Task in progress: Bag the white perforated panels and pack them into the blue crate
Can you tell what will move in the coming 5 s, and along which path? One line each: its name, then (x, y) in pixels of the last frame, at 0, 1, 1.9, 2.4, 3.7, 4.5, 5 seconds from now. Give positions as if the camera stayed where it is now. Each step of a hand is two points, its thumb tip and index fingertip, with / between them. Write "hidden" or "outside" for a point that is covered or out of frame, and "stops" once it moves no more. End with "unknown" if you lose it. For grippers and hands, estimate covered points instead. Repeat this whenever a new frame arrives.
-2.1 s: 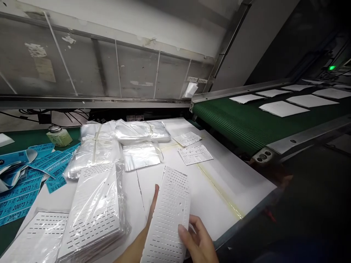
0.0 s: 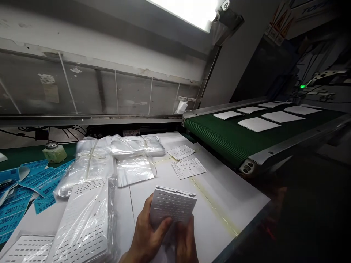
pair of white perforated panels: (171, 216) (184, 209) (183, 211) (183, 212) (184, 212) (189, 198) (190, 211)
clear plastic bag: (135, 170) (135, 170) (139, 169) (140, 170) (139, 171) (177, 209) (186, 212)
left hand: (167, 214)/(160, 195) (143, 173)/(141, 172) (145, 161)/(142, 162) (146, 174)/(143, 171) (146, 170)/(145, 170) (173, 203)/(173, 203) (185, 188)/(187, 190)
right hand: (182, 219)/(183, 208) (189, 210)/(191, 205) (188, 209)/(190, 205) (188, 210)/(190, 204) (190, 209)/(192, 202) (192, 201)/(185, 195) unknown

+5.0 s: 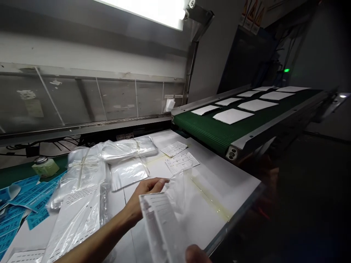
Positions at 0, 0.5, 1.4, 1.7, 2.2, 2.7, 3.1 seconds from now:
pair of white perforated panels: (176, 202) (175, 217) (172, 205) (172, 205) (176, 206) (174, 209) (175, 205)
clear plastic bag: (174, 205) (175, 206) (177, 194) (177, 194) (181, 193) (177, 198) (175, 198)
left hand: (167, 181)/(172, 183) (159, 200)/(161, 188) (164, 199)/(159, 186) (165, 197)/(157, 184) (166, 196)/(159, 184) (159, 218)/(161, 208) (169, 209)/(164, 197)

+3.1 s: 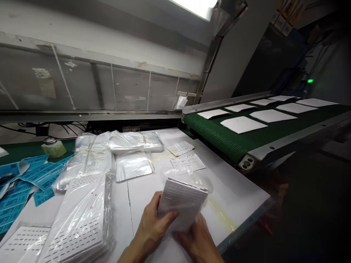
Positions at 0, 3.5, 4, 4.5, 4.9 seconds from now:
pair of white perforated panels: (181, 206) (81, 214) stops
clear plastic bag: (182, 199) (83, 210) stops
white perforated panel: (243, 124) (213, 137) (192, 171) (173, 201) (170, 206)
white perforated panel: (213, 113) (213, 113) (213, 113) (198, 107) (181, 239)
right hand: (177, 231)/(178, 211) (242, 114)/(234, 122) unknown

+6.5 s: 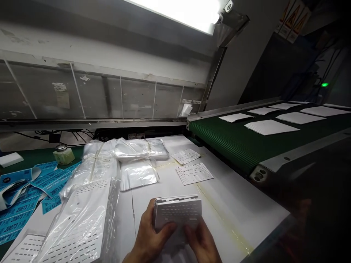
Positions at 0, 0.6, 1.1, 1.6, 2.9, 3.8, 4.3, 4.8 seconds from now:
white perforated panel: (177, 217) (187, 223) (191, 224) (188, 220) (188, 221) (183, 213) (213, 225) (185, 255)
white perforated panel: (178, 218) (191, 218) (186, 219) (185, 218) (186, 221) (180, 207) (207, 217) (189, 247)
clear plastic bag: (139, 175) (139, 175) (139, 175) (145, 174) (139, 172) (158, 230) (183, 239) (187, 235)
left hand: (174, 220)/(168, 207) (162, 172)/(162, 167) (148, 181)/(146, 179) (151, 182)/(149, 179) (144, 161)/(143, 163) (176, 188)/(171, 192) (181, 228)/(178, 215) (169, 202)/(175, 196)
right hand: (189, 225)/(187, 205) (194, 215)/(198, 206) (200, 214)/(201, 205) (197, 214)/(198, 205) (196, 211)/(202, 203) (182, 222)/(179, 210) (215, 210)/(210, 205) outside/(200, 250)

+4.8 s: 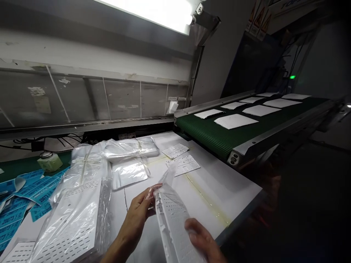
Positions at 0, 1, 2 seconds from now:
white perforated panel: (169, 230) (170, 205) (171, 214)
white perforated panel: (178, 228) (170, 205) (171, 216)
clear plastic bag: (173, 216) (170, 197) (171, 206)
left hand: (154, 189)/(161, 184) (145, 188)/(149, 198) (152, 209)/(155, 194)
right hand: (188, 233)/(182, 224) (180, 199)/(180, 182) (192, 224)/(184, 199)

